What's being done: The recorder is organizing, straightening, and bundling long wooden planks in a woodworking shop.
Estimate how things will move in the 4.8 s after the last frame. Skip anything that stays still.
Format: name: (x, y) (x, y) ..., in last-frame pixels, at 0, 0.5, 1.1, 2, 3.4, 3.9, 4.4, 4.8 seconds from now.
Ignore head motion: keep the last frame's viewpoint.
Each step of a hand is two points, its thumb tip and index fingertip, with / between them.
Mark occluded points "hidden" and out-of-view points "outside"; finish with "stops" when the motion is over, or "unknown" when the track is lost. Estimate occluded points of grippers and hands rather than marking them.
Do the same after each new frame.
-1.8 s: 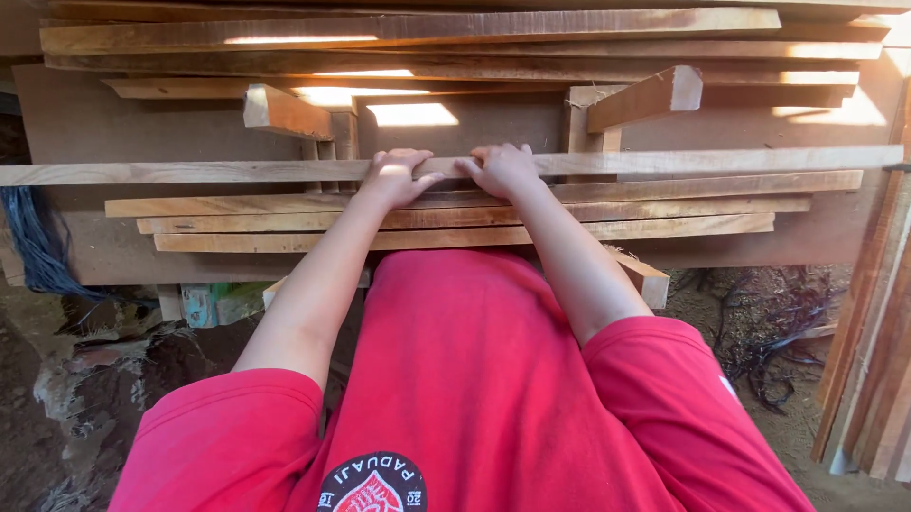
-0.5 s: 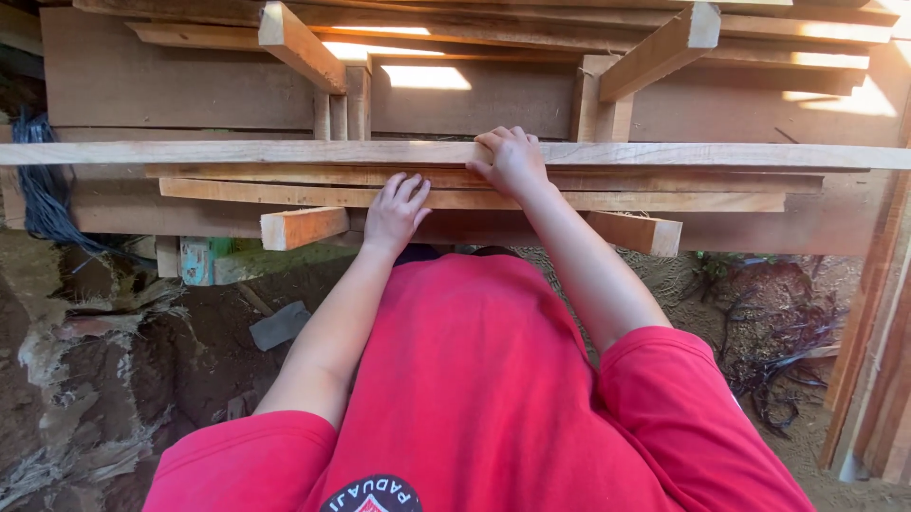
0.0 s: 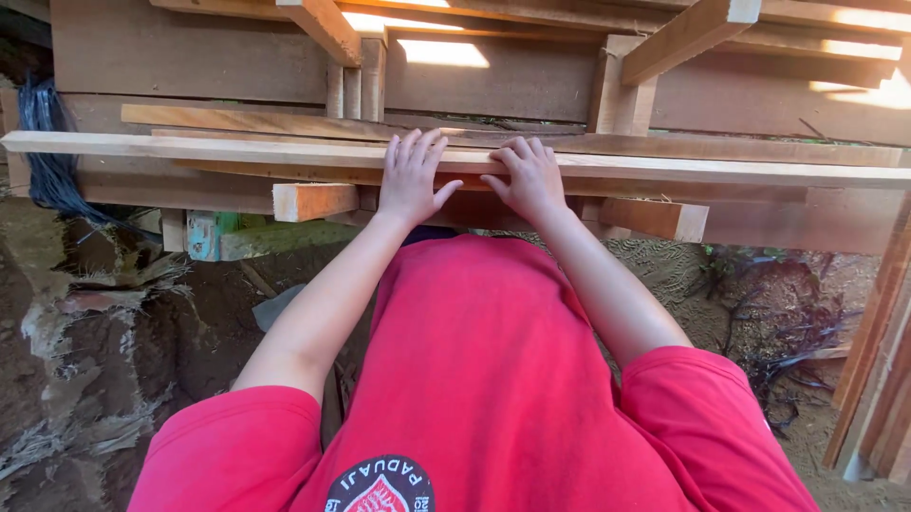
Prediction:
long pale wooden plank: (463, 161) (464, 184) (466, 192) (470, 193) (474, 187) stops
brown wooden plank: hidden hidden hidden hidden outside outside (498, 53) (484, 79)
left hand: (459, 184)/(449, 145) (445, 202)/(444, 172) (441, 203)/(444, 178) (444, 207)/(443, 182) outside outside (438, 70)/(432, 52) (446, 94)/(447, 73)
right hand: (492, 179)/(496, 154) (504, 205)/(506, 174) (507, 207)/(505, 180) (491, 188)/(503, 167) outside outside (549, 77)/(558, 43) (527, 93)/(528, 75)

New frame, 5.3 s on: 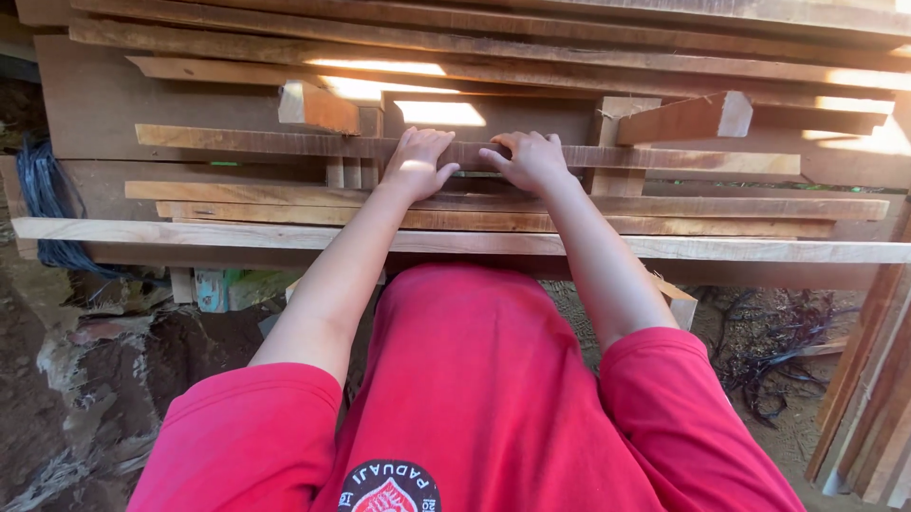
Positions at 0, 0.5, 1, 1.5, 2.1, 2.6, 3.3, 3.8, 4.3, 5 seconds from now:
brown wooden plank: (473, 154) (468, 184) (464, 188) (465, 206) (462, 215) (464, 217) (465, 221) (459, 247) (464, 244) (479, 239)
left hand: (456, 170)/(451, 138) (456, 214)/(443, 173) (453, 263)/(445, 230) (451, 259)/(444, 229) (445, 255)/(436, 205) (445, 260)/(435, 206) (445, 255)/(439, 215) (440, 272)/(438, 240) (434, 264)/(438, 237) (453, 225)/(442, 208)
right hand: (483, 155)/(493, 148) (482, 194)/(490, 180) (482, 204)/(497, 187) (479, 228)/(490, 196) (480, 238)/(487, 214) (483, 235)/(492, 214) (486, 243)/(494, 223) (483, 274)/(485, 241) (491, 268)/(486, 242) (486, 228)/(496, 213)

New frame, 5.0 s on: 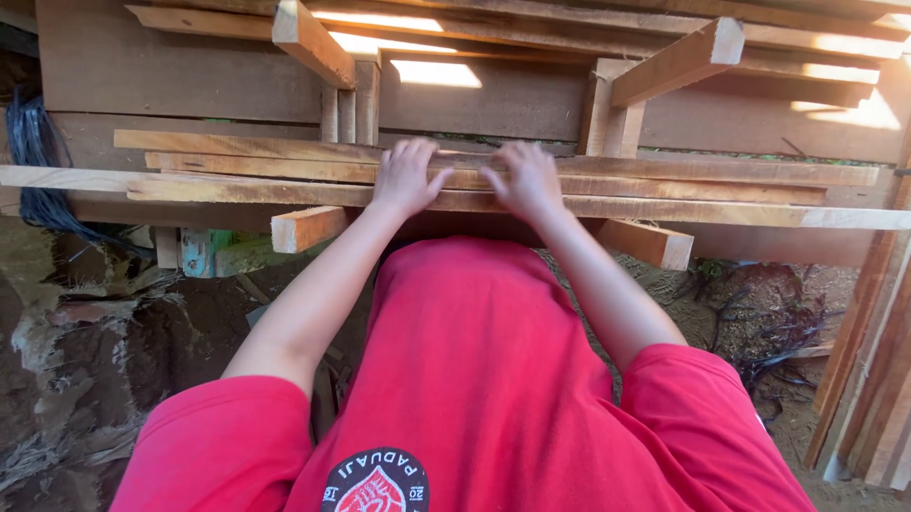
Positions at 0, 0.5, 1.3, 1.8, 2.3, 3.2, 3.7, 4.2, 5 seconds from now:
left hand: (448, 175)/(437, 157) (447, 144)/(433, 149) unknown
right hand: (483, 176)/(493, 161) (492, 139)/(507, 145) unknown

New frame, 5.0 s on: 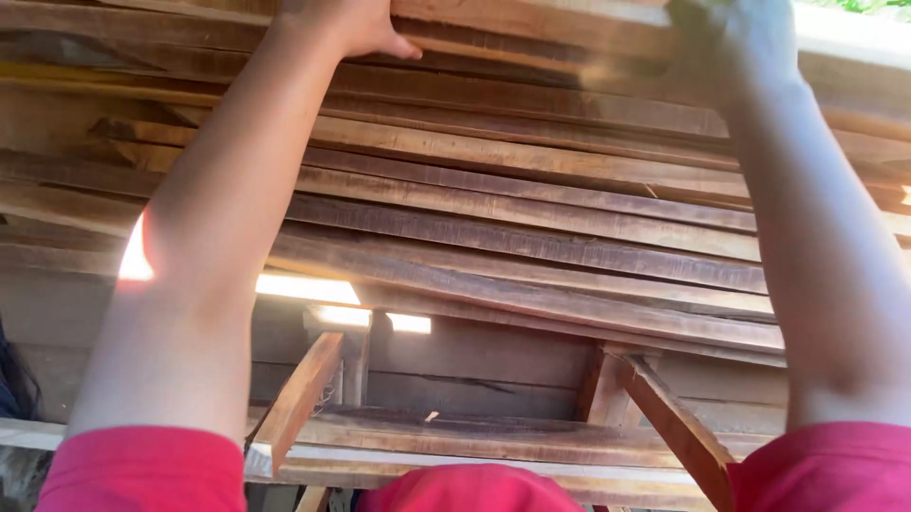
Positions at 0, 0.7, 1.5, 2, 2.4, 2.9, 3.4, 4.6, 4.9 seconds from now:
bunch of light tan planks: (520, 36) (536, 157) (536, 157) (536, 157) (536, 157) (536, 157) hidden hidden hidden
pinkish pale wooden plank: (520, 14) (489, 247) outside (478, 452) (469, 385) (479, 409) (479, 421) (468, 494) (468, 494)
left hand: (416, 63)/(384, 8) (415, 256)/(413, 219) outside (415, 468)/(408, 429) (416, 393)/(415, 363) (433, 411)/(421, 377) (429, 412)/(428, 387) (435, 498)/(431, 472) (434, 495)/(429, 477)

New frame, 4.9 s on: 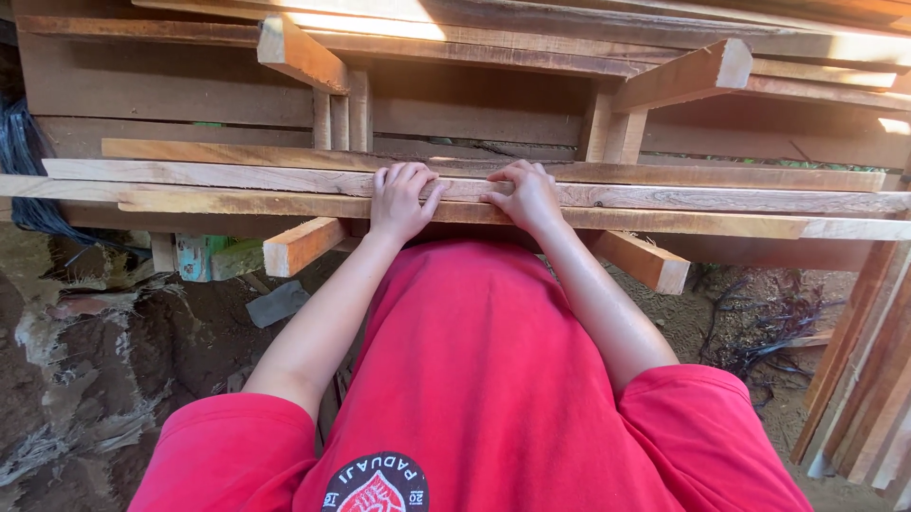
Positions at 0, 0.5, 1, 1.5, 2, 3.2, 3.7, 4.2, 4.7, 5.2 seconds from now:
left hand: (442, 189)/(436, 178) (443, 181)/(435, 180) (446, 178)/(441, 176) (446, 178)/(441, 175) (448, 177)/(443, 173) (443, 176)/(443, 174) (446, 173)/(444, 170) (464, 16)/(453, 20) outside outside
right hand: (487, 199)/(491, 182) (485, 198)/(495, 182) (489, 181)/(504, 177) (485, 183)/(505, 178) (492, 181)/(501, 173) (465, 184)/(488, 169) (475, 120)/(486, 119) outside outside outside

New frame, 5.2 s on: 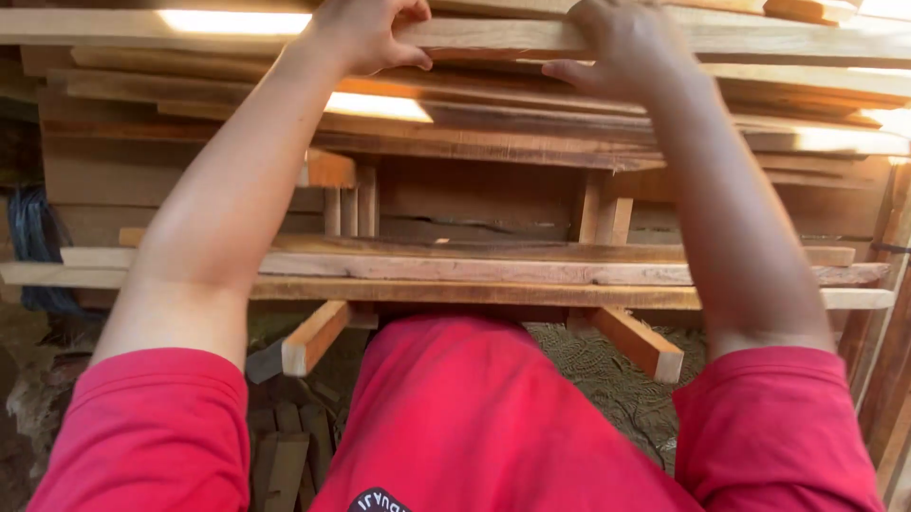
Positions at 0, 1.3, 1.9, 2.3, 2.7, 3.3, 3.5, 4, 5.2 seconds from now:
pinkish pale wooden plank: (475, 269) (475, 269) (475, 269) (475, 269) (475, 269) (475, 269) (475, 269) (475, 269) (471, 294)
long thin pale wooden plank: (484, 37) (466, 231) (470, 216) (463, 233) (460, 249) (468, 270) (468, 267) (468, 263) (464, 306)
left hand: (428, 69)/(419, 26) (440, 238)/(440, 214) (439, 224)/(441, 200) (448, 240)/(440, 217) (448, 260)/(437, 235) (448, 288)/(443, 274) (451, 282)/(435, 253) (448, 267)/(435, 254) (450, 325)/(442, 290)
right hand: (546, 66)/(571, 28) (512, 248)/(520, 220) (495, 231)/(505, 202) (485, 237)/(500, 222) (486, 248)/(502, 233) (490, 267)/(506, 254) (489, 271)/(506, 253) (490, 274)/(502, 259) (484, 313)/(496, 294)

